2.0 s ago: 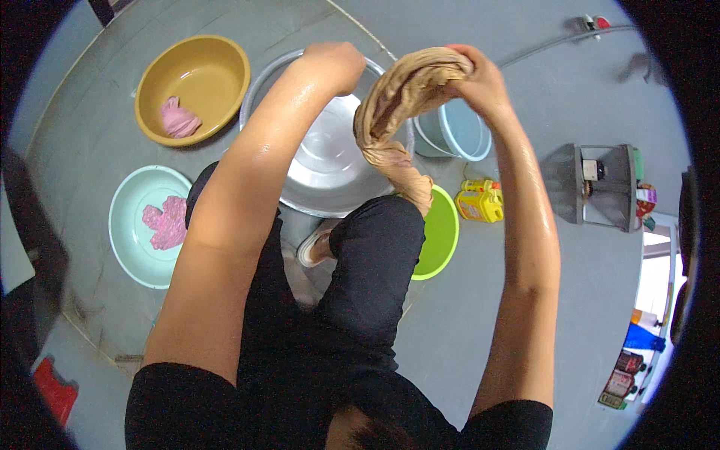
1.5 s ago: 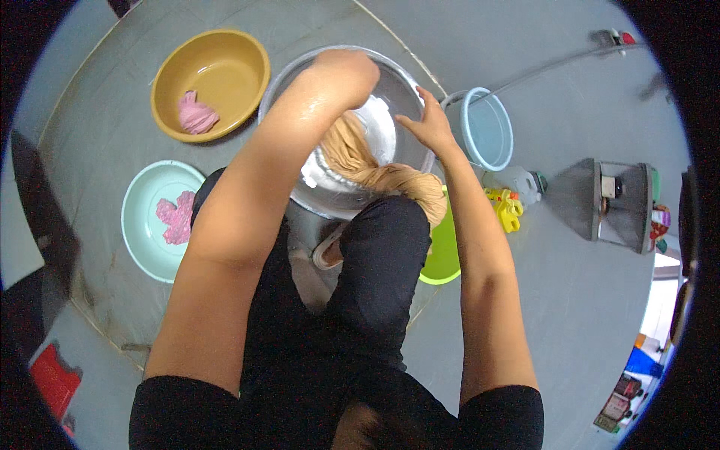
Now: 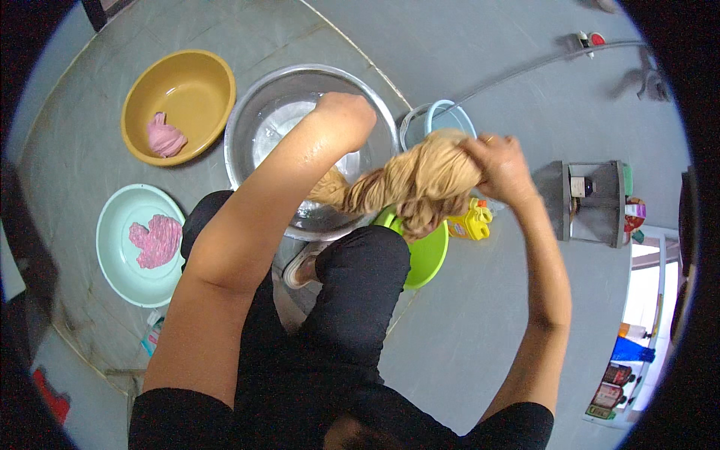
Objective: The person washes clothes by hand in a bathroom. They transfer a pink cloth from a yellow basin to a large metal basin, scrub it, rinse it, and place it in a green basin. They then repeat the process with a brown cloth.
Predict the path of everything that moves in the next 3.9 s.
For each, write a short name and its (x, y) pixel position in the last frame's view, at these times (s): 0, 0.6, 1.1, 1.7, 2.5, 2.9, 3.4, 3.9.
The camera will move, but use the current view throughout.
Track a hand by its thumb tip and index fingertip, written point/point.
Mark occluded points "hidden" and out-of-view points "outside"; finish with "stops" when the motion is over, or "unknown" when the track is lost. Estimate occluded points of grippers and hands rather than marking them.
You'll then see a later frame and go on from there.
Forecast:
tan-brown cloth: (411, 180) (465, 72) (384, 109) (325, 121) (316, 132) stops
left hand: (347, 128)/(352, 127) (310, 172)/(331, 104) (285, 175)/(290, 166) (282, 177)/(274, 152) (391, 193)/(402, 183) (422, 207)/(431, 189) (407, 157)/(404, 150) (415, 154)/(408, 148)
right hand: (475, 177)/(467, 146) (585, 82)/(573, 35) (490, 88)/(485, 62) (434, 138)/(439, 117) (435, 295)/(439, 288) (424, 286)/(426, 277) (455, 152)/(448, 140) (456, 148)/(449, 140)

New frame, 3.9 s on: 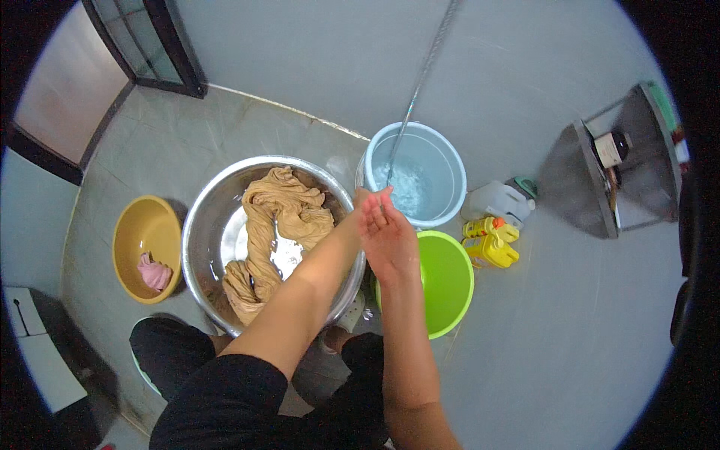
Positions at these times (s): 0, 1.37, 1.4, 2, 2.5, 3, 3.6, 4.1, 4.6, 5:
light blue bucket: (414, 175) (408, 201) (405, 200) (399, 221) (379, 218) (373, 212) (360, 209) (354, 206) (357, 205) (390, 213)
metal shower hose: (424, 77) (424, 77) (424, 77) (424, 77) (424, 77) (408, 65) (410, 88) (398, 84) (387, 84) (412, 93)
left hand: (388, 203)/(380, 197) (364, 228)/(352, 209) (363, 228)/(352, 210) (356, 253)/(353, 233) (343, 227)/(338, 210) (362, 214)/(367, 201) (367, 238)/(364, 237) (364, 239)/(373, 244) (361, 239)/(372, 237) (407, 263)/(408, 256)
right hand: (389, 206)/(380, 196) (457, 201)/(462, 203) (459, 199)/(461, 203) (451, 215)/(455, 216) (419, 214)/(421, 208) (401, 205)/(408, 202) (354, 192)/(373, 206) (309, 206)/(332, 217) (312, 216)/(332, 217) (444, 201)/(446, 199)

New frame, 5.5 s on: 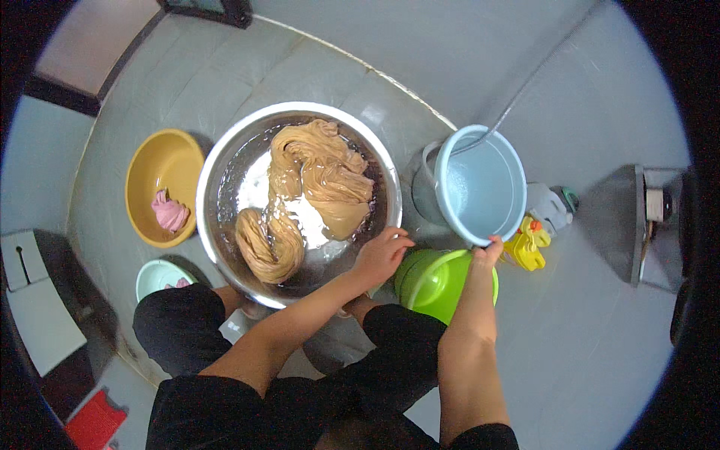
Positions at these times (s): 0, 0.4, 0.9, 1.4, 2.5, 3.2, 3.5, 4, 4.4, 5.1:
tan-brown cloth: (298, 186) (298, 186) (298, 186) (298, 186) (299, 188) (300, 194) (302, 194) (299, 198) (303, 194) (312, 181)
light blue bucket: (475, 186) (467, 168) (469, 180) stops
left hand: (403, 251)/(410, 245) (367, 268)/(378, 265) (301, 297)/(317, 290) (177, 289)/(186, 272) (270, 218)/(269, 201) (269, 266)/(269, 245) (278, 252)/(278, 233) (251, 218)/(255, 219) (262, 176)/(276, 182) (298, 179)/(309, 187)
right hand: (491, 234)/(495, 225) (456, 207)/(454, 209) (332, 182)/(356, 152) (402, 265)/(401, 202) (285, 233)/(292, 206) (305, 260)/(314, 240) (303, 256)/(317, 238) (331, 237)/(333, 233) (346, 205)/(347, 204) (345, 193)/(342, 193)

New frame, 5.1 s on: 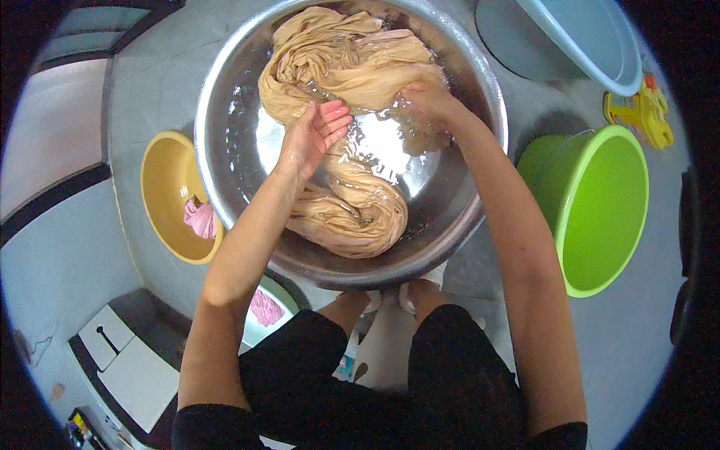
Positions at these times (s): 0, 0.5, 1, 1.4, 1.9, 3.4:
tan-brown cloth: (338, 96) (331, 117) (335, 121) (376, 123) stops
left hand: (312, 102)/(337, 105) (395, 114)/(414, 125) (448, 221)/(458, 209) (370, 250)/(377, 238) (313, 148)/(374, 147) (330, 148)/(382, 139)
right hand: (395, 91)/(391, 96) (401, 83)/(395, 90) (401, 89)/(400, 98) (452, 125)/(442, 120) (467, 147)/(458, 138) (415, 176)/(417, 171)

